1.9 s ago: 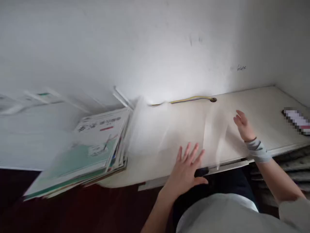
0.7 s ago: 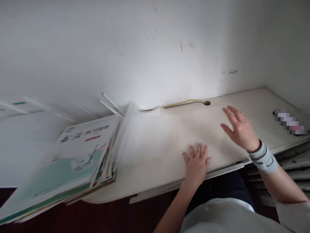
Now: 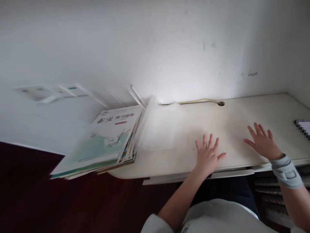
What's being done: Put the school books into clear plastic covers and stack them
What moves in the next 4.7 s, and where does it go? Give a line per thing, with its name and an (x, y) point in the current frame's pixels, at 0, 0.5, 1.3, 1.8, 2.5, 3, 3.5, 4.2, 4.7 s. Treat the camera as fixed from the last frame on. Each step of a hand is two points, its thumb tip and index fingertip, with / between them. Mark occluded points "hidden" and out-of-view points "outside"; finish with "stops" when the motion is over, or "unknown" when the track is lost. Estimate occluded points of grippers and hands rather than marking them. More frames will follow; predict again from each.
white and green calligraphy book: (104, 138) (104, 138) (97, 134) (186, 106) (189, 137) (192, 136) (192, 135) (192, 135) (195, 133)
left hand: (225, 153)/(218, 138) (218, 150)/(210, 136) (102, 142)/(103, 143) (170, 118)/(170, 116) (171, 140)/(173, 136) (173, 139)/(171, 132) (175, 140)/(173, 136) (174, 141)/(174, 142) (185, 145)/(180, 133)
right hand: (243, 139)/(246, 127) (229, 144)/(230, 134) (229, 144)/(230, 136) (226, 144)/(228, 134) (226, 144)/(228, 134) (219, 150)/(219, 137) (207, 161)/(207, 146) stops

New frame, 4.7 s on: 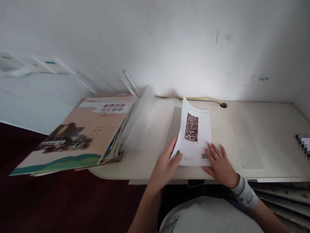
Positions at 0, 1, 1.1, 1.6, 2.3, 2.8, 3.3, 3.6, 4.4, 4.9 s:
white and green calligraphy book: (193, 137) (199, 134) (199, 135) (199, 135) (200, 135) (201, 134) (207, 137) (210, 138) (207, 143) (208, 143)
clear plastic book cover: (220, 135) (220, 135) (220, 135) (220, 135) (220, 135) (230, 136) (238, 137) (239, 138) (238, 148) (238, 145)
left hand: (181, 152)/(177, 135) (224, 157)/(227, 150) (224, 157)/(227, 149) (223, 157)/(227, 149) (223, 157)/(226, 149) (226, 156)/(230, 149) (240, 163)/(243, 154) (246, 172)/(246, 161) (234, 136)/(231, 125) (234, 133)/(235, 122)
right hand: (204, 167)/(204, 150) (241, 149)/(239, 141) (243, 149)/(239, 142) (239, 147)/(241, 140) (235, 148)/(240, 141) (244, 147)/(242, 148) (246, 146)/(243, 145) (246, 146)/(244, 139) (238, 135)/(236, 128) (237, 124)/(234, 120)

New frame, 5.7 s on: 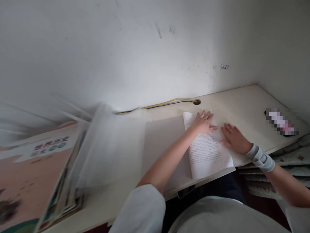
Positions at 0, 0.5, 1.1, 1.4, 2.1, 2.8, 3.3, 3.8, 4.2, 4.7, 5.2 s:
white and green calligraphy book: (189, 147) (189, 148) (192, 145) (193, 140) (199, 140) (200, 141) (200, 138) (200, 145) (201, 146) (202, 144) (203, 144)
clear plastic book cover: (219, 138) (220, 136) (222, 136) (220, 135) (224, 133) (225, 135) (226, 135) (226, 137) (227, 136) stops
left hand: (217, 127)/(214, 114) (215, 141)/(210, 125) (212, 129)/(210, 119) (162, 151)/(157, 139) (151, 163)/(147, 151) (161, 160)/(155, 149) (195, 111)/(193, 109) (199, 112)/(199, 113) (202, 111)/(201, 113) (205, 110)/(205, 111) (207, 110)/(206, 110)
right hand: (220, 139)/(221, 126) (225, 141)/(224, 129) (221, 156)/(220, 138) (212, 166)/(211, 145) (216, 159)/(217, 140) (218, 145)/(218, 133) unknown

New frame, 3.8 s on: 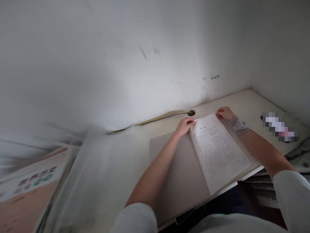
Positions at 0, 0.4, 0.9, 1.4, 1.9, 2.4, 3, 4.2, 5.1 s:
white and green calligraphy book: (199, 157) (200, 158) (201, 156) (202, 156) (199, 156) (181, 167) (177, 166) (225, 144) (222, 144)
clear plastic book cover: (226, 146) (226, 145) (226, 143) (226, 143) (225, 146) (199, 159) (193, 163) (199, 160) (191, 158)
left hand: (195, 123)/(195, 124) (198, 122)/(197, 124) (201, 120)/(201, 122) (202, 121)/(201, 121) (185, 113)/(185, 111) (146, 156)/(151, 151) (137, 178)/(136, 170) (204, 179)/(198, 159) (199, 180)/(194, 162)
right hand: (216, 113)/(216, 114) (217, 112)/(217, 112) (218, 111)/(219, 112) (217, 110)/(219, 113) (222, 115)/(209, 124) (178, 183)/(171, 161) (161, 188)/(161, 163) (236, 129)/(233, 122) (199, 149)/(196, 138)

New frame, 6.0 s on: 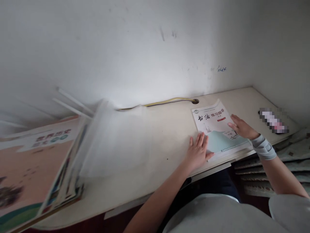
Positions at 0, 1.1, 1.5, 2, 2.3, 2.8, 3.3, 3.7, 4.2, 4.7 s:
white and green calligraphy book: (219, 129) (220, 128) (217, 133) (213, 135) (214, 134) (213, 135) (206, 135) (207, 135) (208, 134) (209, 133)
clear plastic book cover: (195, 133) (195, 133) (195, 133) (182, 144) (182, 143) (178, 146) (170, 145) stops
left hand: (213, 152)/(207, 138) (210, 128)/(211, 132) (196, 139)/(188, 129) (179, 145)/(172, 137) (173, 144)/(174, 138) (168, 141)/(169, 145) (182, 151)/(177, 141) unknown
right hand: (228, 124)/(227, 117) (220, 111)/(218, 108) (198, 132)/(196, 118) (191, 137)/(189, 127) (193, 137)/(192, 126) (191, 136)/(190, 127) (180, 143)/(177, 132) (198, 169)/(190, 168) (192, 165)/(187, 161) (188, 166)/(182, 161)

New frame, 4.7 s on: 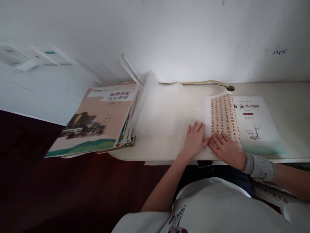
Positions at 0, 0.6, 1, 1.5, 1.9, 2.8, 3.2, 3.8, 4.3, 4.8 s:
white and green calligraphy book: (239, 124) (238, 124) (238, 124) (238, 126) (237, 125) (236, 125) (236, 125) (234, 125) (232, 126) (230, 127)
clear plastic book cover: (201, 123) (205, 124) (203, 124) (205, 125) (201, 125) (200, 126) (203, 125) (196, 123) (196, 126) (197, 127)
left hand: (207, 137)/(204, 126) (203, 139)/(205, 129) (203, 140)/(205, 128) (203, 145)/(203, 147) (200, 145)/(200, 149) (201, 148)/(202, 150) (225, 157)/(220, 150) (218, 156)/(217, 156) (219, 154)/(220, 152) (216, 153)/(216, 153)
right hand: (214, 149)/(209, 142) (213, 146)/(210, 140) (218, 138)/(212, 130) (218, 114)/(214, 109) (213, 148)/(203, 150) (213, 148)/(204, 152) (224, 92)/(225, 88) (219, 104)/(217, 97) (218, 105)/(215, 95) (216, 107)/(214, 97)

